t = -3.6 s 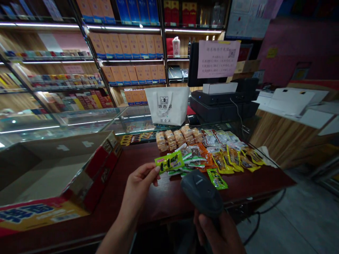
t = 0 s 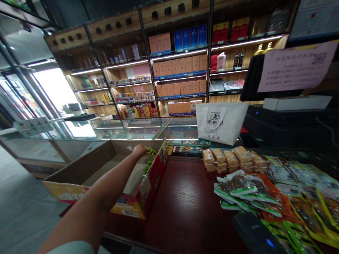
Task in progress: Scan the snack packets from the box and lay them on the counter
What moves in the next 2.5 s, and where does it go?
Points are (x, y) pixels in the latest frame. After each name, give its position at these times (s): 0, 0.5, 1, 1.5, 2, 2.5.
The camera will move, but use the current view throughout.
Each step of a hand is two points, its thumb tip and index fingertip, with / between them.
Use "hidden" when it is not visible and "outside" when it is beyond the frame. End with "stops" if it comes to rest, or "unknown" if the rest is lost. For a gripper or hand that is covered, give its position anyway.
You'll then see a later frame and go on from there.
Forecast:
green snack packet: (150, 152) (169, 146) (226, 190) (237, 193) (239, 194) (241, 199)
left hand: (151, 148)/(149, 148) (162, 145)/(158, 146) (219, 192)/(213, 190) (232, 198)/(224, 195) (234, 200)/(225, 197) (235, 202)/(227, 198)

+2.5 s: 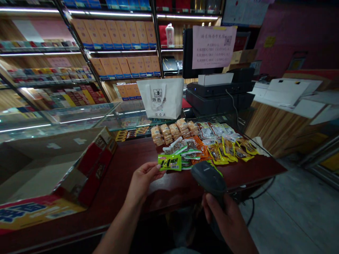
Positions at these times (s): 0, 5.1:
green snack packet: (169, 162) (188, 176)
left hand: (164, 166)/(160, 165) (146, 172)/(145, 173)

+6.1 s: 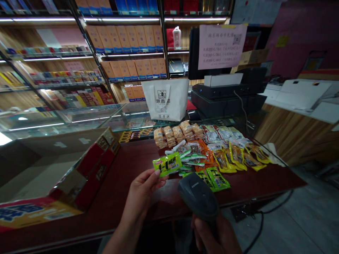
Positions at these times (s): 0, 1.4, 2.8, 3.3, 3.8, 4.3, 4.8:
green snack packet: (167, 164) (175, 188) stops
green snack packet: hidden hidden hidden (92, 139) (151, 168) (186, 201) (188, 197)
left hand: (163, 173)/(160, 171) (137, 172)/(140, 173) (88, 151)/(86, 148) (84, 138)/(84, 147) (143, 171)/(145, 172) (165, 211)/(167, 189) (178, 203)/(176, 203)

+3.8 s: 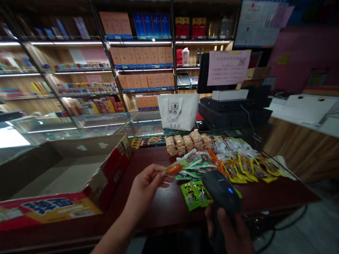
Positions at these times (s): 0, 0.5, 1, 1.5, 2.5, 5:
black handheld barcode scanner: hidden (242, 197) (242, 198) (229, 194) (223, 197) hidden
green snack packet: (173, 169) (204, 200) (205, 198) (187, 173) (185, 168) (204, 189)
left hand: (166, 172)/(167, 173) (188, 208)/(189, 188) (200, 200)/(195, 203) (185, 176)/(182, 174) (183, 170)/(180, 169) (101, 133)/(104, 139)

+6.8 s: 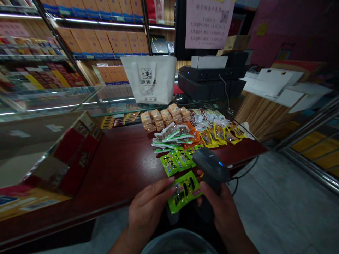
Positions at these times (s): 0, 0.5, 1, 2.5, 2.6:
black handheld barcode scanner: (211, 169) (219, 168) (215, 169) (197, 176) (197, 175)
green snack packet: (183, 192) (188, 182) (182, 188) (171, 153) (171, 152)
left hand: (170, 194)/(174, 192) (182, 193)/(179, 191) (177, 181)/(177, 181) (163, 156)/(162, 156) (164, 156)/(163, 157)
right hand: (199, 182)/(197, 178) (200, 178)/(202, 176) (197, 181)/(198, 178) (194, 187)/(192, 190) (194, 187)/(193, 191)

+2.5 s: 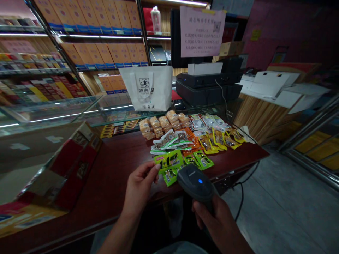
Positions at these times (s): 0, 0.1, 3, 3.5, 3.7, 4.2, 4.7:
black handheld barcode scanner: (196, 186) (196, 185) hidden hidden hidden (199, 168) (198, 170)
green snack packet: hidden hidden (62, 148) (88, 118) (136, 132) (167, 143) (169, 146)
left hand: (161, 166)/(160, 166) (162, 166)/(161, 166) (59, 145)/(58, 147) (78, 119)/(71, 123) (128, 134)/(124, 137) (160, 148)/(155, 150) (162, 150)/(159, 153)

